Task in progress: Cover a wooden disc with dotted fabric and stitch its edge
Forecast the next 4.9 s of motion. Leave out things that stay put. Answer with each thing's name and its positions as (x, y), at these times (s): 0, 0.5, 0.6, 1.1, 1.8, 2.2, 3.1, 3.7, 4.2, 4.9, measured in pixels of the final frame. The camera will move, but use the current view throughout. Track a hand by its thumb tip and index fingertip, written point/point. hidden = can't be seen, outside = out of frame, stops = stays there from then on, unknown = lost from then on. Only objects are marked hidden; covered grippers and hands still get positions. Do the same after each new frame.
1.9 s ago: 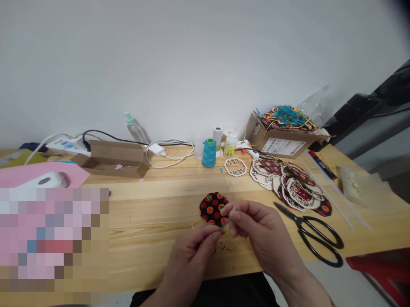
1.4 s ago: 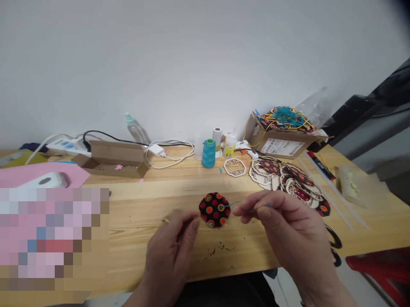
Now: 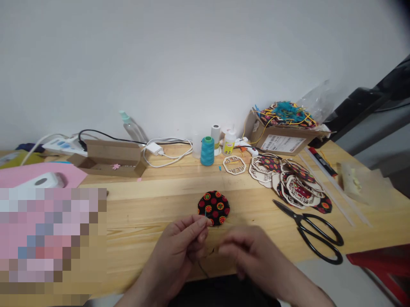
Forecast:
black scissors: (309, 228) (309, 228) (309, 228) (309, 228) (303, 225) (272, 247) (242, 250) (247, 277) (292, 231) (296, 220)
thin teal cord: (202, 239) (209, 228) (210, 228) (213, 226) (211, 221) (211, 221) (209, 224) (202, 221) (201, 228) (217, 233)
left hand: (209, 219)/(208, 232) (215, 227)/(213, 246) (212, 223)/(217, 238) (216, 226)/(216, 239) (211, 221)/(213, 227) (211, 222)/(213, 227) (218, 231)/(226, 228) (202, 215)/(210, 220) (187, 209)/(208, 215) (203, 220)/(219, 218)
right hand: (220, 254)/(221, 271) (210, 225)/(213, 230) (213, 221)/(215, 228) (219, 214)/(217, 222) (312, 234)/(307, 218) (271, 263)/(264, 237) (236, 269)/(243, 268) (260, 298)/(258, 286) (297, 237)/(299, 238) (221, 228)/(221, 236)

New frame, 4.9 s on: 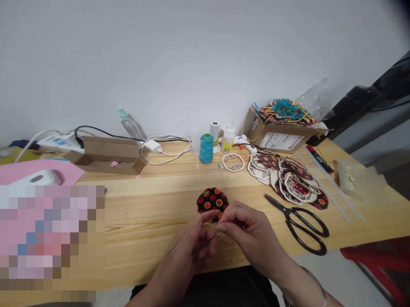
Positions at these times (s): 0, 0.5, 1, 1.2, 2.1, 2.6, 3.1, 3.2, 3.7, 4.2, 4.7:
thin teal cord: (216, 229) (213, 219) (203, 215) (205, 214) (203, 188) (205, 198) (206, 200) (207, 200) (212, 203) (217, 207) (211, 209)
left hand: (202, 216)/(219, 214) (214, 224)/(218, 234) (206, 215)/(210, 221) (208, 212)/(211, 219) (205, 190)/(210, 191) (206, 195)/(210, 193) (209, 197)/(213, 195) (209, 198)/(214, 197) (212, 205)/(219, 210) (215, 211)/(219, 227) (213, 210)/(218, 227)
right hand: (220, 224)/(221, 231) (236, 219)/(228, 215) (240, 207)/(241, 215) (247, 166)/(249, 175) (209, 194)/(204, 198) (210, 201)/(205, 206) (216, 197)/(215, 189) (214, 196)/(212, 184) (211, 205)/(203, 196) (216, 213)/(205, 203) (214, 208)/(208, 207)

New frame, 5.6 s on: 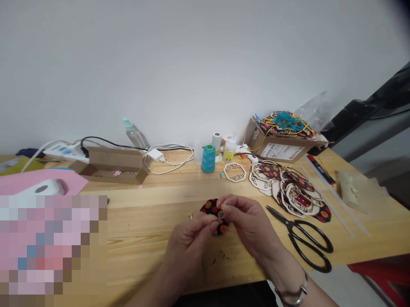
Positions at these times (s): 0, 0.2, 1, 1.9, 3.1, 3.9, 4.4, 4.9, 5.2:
teal thread spool: (208, 159) (208, 159) (208, 159) (208, 159) (208, 159) (208, 159) (204, 160) (217, 158) (218, 157)
thin teal cord: (220, 217) (222, 213) (215, 217) (207, 243) (205, 212) (200, 219) (207, 233) (216, 249) (213, 231)
left hand: (217, 222)/(223, 231) (211, 219)/(220, 220) (221, 224)/(223, 231) (213, 210)/(212, 218) (208, 205)/(209, 212) (199, 218)/(201, 226) unknown
right hand: (222, 208)/(225, 211) (238, 202)/(239, 209) (218, 280)/(216, 290) outside (239, 130)/(226, 143) (263, 132)/(224, 146) (198, 170)/(209, 163) (214, 165)/(224, 156) (216, 236)/(209, 201)

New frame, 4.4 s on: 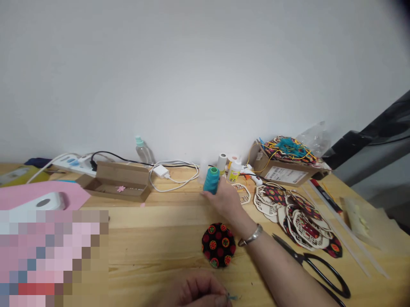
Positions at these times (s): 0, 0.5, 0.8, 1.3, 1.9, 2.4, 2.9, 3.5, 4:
black scissors: (312, 267) (312, 267) (312, 267) (312, 267) (312, 267) (306, 270) outside (258, 304) (257, 302)
teal thread spool: (211, 181) (223, 178) stops
thin teal cord: (216, 266) (225, 287) (221, 264) (223, 267) (217, 256) (213, 255) (215, 256) (217, 261) (218, 262)
right hand: (205, 190)/(216, 183) (220, 186)/(230, 177) (226, 271)/(218, 228) (227, 269)/(224, 272) (271, 234)/(264, 225) (323, 286)/(310, 265) outside outside outside

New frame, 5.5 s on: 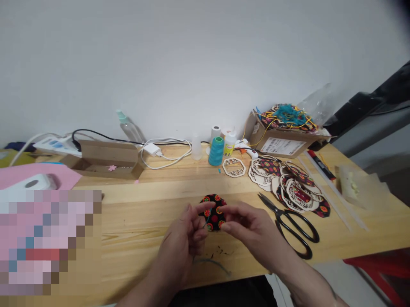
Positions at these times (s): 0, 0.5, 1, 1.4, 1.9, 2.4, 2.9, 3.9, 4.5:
thin teal cord: (205, 222) (210, 213) (193, 243) (194, 242) (205, 209) stops
left hand: (192, 199)/(213, 205) (213, 214)/(219, 215) (201, 210)/(202, 216) (202, 208)/(201, 215) (208, 213)/(213, 218) (206, 212)/(213, 213) (207, 212)/(213, 211) (206, 209)/(215, 211) (208, 210)/(212, 220)
right hand: (223, 222)/(217, 213) (212, 210)/(215, 216) (223, 217)/(217, 218) (219, 217)/(220, 224) (219, 214)/(216, 223) (214, 224)/(211, 234) (214, 225)/(211, 233) (215, 223)/(211, 231) (223, 210)/(216, 205)

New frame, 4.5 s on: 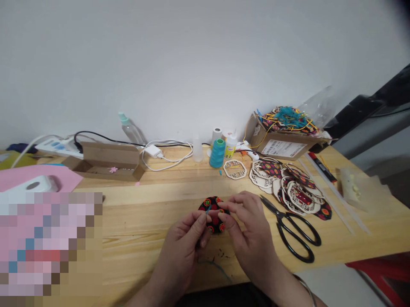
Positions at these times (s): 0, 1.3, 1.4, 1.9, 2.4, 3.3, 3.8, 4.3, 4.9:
black scissors: (290, 224) (290, 224) (290, 224) (290, 224) (290, 224) (290, 224) (290, 224) (283, 220) (281, 229)
thin teal cord: (208, 211) (216, 226) (211, 230) (209, 229) (205, 258) (213, 220) (209, 214) (206, 216) (206, 218)
left hand: (209, 213)/(213, 223) (213, 222)/(230, 250) (215, 224)/(225, 247) (213, 216)/(214, 223) (214, 217)/(217, 222) (219, 224)/(223, 227) (210, 216)/(213, 225) stops
right hand: (224, 213)/(217, 208) (231, 220)/(234, 229) (221, 248)/(220, 258) outside outside (208, 207)/(207, 214) (212, 198)/(212, 207) (286, 221)/(286, 211) (292, 238)/(286, 222)

